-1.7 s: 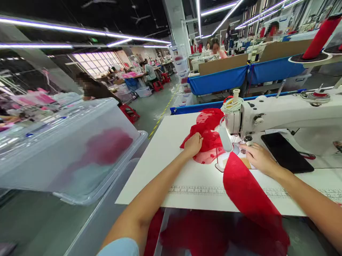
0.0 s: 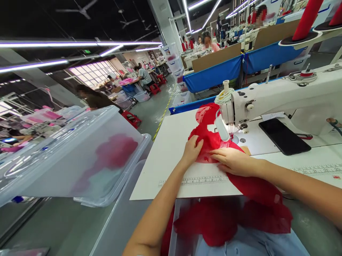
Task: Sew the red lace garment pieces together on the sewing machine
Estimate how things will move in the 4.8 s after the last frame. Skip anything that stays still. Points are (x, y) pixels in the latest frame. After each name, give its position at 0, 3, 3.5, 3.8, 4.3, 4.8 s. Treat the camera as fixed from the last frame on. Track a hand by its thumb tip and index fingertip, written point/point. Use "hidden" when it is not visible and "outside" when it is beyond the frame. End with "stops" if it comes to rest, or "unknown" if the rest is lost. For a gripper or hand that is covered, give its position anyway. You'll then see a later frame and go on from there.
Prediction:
red lace garment piece: (207, 141) (208, 114) stops
red lace garment piece: (251, 181) (243, 173) (250, 179) (249, 177) (248, 174) (251, 167)
left hand: (203, 140)/(202, 144) (212, 132)/(213, 125) (212, 153)/(215, 144) (221, 173)/(226, 167) (235, 172)/(230, 176) (235, 160)/(229, 165)
right hand: (220, 165)/(212, 162) (224, 144)/(228, 155) (220, 153)/(227, 160) (232, 155)/(240, 162) (251, 163)/(256, 167) (248, 151)/(247, 149)

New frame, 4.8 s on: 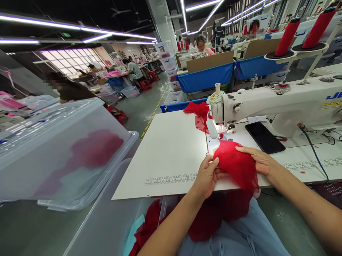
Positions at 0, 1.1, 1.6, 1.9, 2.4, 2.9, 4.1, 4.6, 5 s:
red lace garment piece: (236, 164) (239, 169) (229, 166) (236, 172) (237, 169) (236, 170) (235, 171) (231, 167) (233, 170)
left hand: (222, 157)/(216, 162) (222, 155)/(226, 155) (227, 150)/(220, 157) (221, 155)/(218, 156) (223, 157)/(218, 157) (223, 157)/(219, 157) (222, 150)/(215, 153) (208, 147)/(210, 147) (219, 152)/(217, 155)
right hand: (234, 149)/(233, 148) (246, 153)/(249, 155) (227, 167)/(224, 170) (236, 155)/(240, 156) (232, 142)/(235, 139) (239, 154)/(241, 159) (227, 149)/(220, 147) (227, 154)/(219, 150) (229, 153)/(220, 149)

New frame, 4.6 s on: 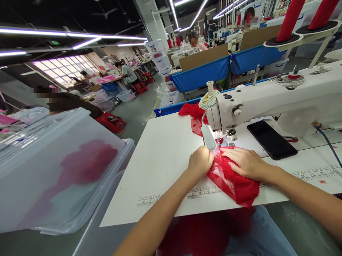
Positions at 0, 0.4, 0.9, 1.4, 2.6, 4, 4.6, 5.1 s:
left hand: (208, 155)/(209, 155) (221, 160)/(218, 164) (215, 158)/(222, 152) (215, 157)/(221, 152) (214, 156)/(217, 161) (223, 160)/(221, 163) (231, 173)/(224, 155) (230, 172)/(223, 153)
right hand: (230, 162)/(221, 157) (232, 161)/(221, 155) (233, 161)/(225, 158) (234, 157)/(227, 155) (235, 155)/(227, 154) (230, 157)/(222, 151) (238, 158)/(229, 159) (238, 155)/(228, 156)

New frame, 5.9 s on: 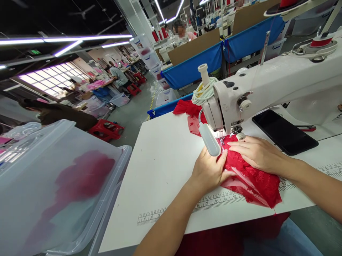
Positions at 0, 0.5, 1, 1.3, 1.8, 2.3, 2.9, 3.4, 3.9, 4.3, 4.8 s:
red lace garment piece: (250, 174) (251, 175) (251, 175) (251, 175) (247, 170) (247, 170) (248, 171) (246, 170) (244, 169) (244, 167) (241, 165)
left hand: (238, 173)/(228, 153) (237, 171)/(232, 157) (240, 180)/(232, 156) (240, 177)/(231, 155) (233, 168)/(228, 151) (236, 172)/(228, 153) (238, 175)/(230, 156) (236, 174)/(228, 154) (234, 171)/(227, 152) (232, 167)/(227, 152) (205, 128)/(203, 124)
right hand: (242, 151)/(229, 151) (248, 154)/(238, 161) (247, 154)/(238, 160) (248, 153)/(237, 158) (246, 149)/(231, 152) (248, 148)/(230, 150) (249, 149)/(236, 154) (249, 148)/(234, 151) (249, 147)/(231, 146) (245, 146)/(231, 146) (244, 145)/(230, 147)

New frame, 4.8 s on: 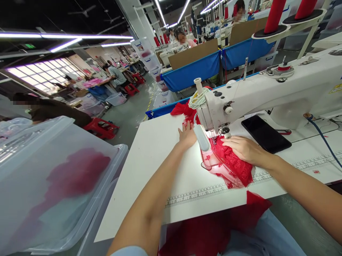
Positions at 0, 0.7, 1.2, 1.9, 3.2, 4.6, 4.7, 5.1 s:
red lace garment piece: (229, 163) (228, 161) (224, 154) (227, 161) (225, 148) (230, 148) (230, 148) (231, 158)
red lace garment piece: (254, 210) (254, 210) (235, 208) (243, 210) stops
left hand: (200, 129)/(198, 126) (225, 182)/(225, 187) (222, 162)/(220, 176) (219, 175)/(223, 163) (217, 144)/(211, 150) (218, 157)/(210, 158) (215, 157)/(211, 159) (210, 158)/(214, 163)
right hand: (232, 145)/(221, 147) (237, 156)/(235, 160) (240, 158)/(228, 153) (227, 158)/(230, 161) (230, 148)/(228, 148) (236, 137)/(233, 139) (238, 138)/(232, 142) (233, 149)/(225, 148)

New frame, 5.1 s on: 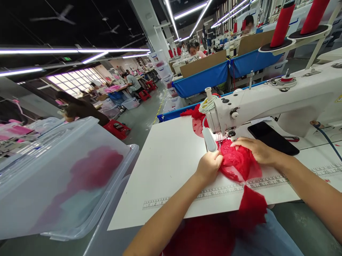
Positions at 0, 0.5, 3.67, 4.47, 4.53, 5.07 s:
red lace garment piece: (237, 161) (235, 165) stops
left hand: (216, 160)/(219, 165) (222, 157)/(221, 165) (216, 161)/(224, 155) stops
right hand: (239, 151)/(231, 150) (234, 154)/(234, 160) unknown

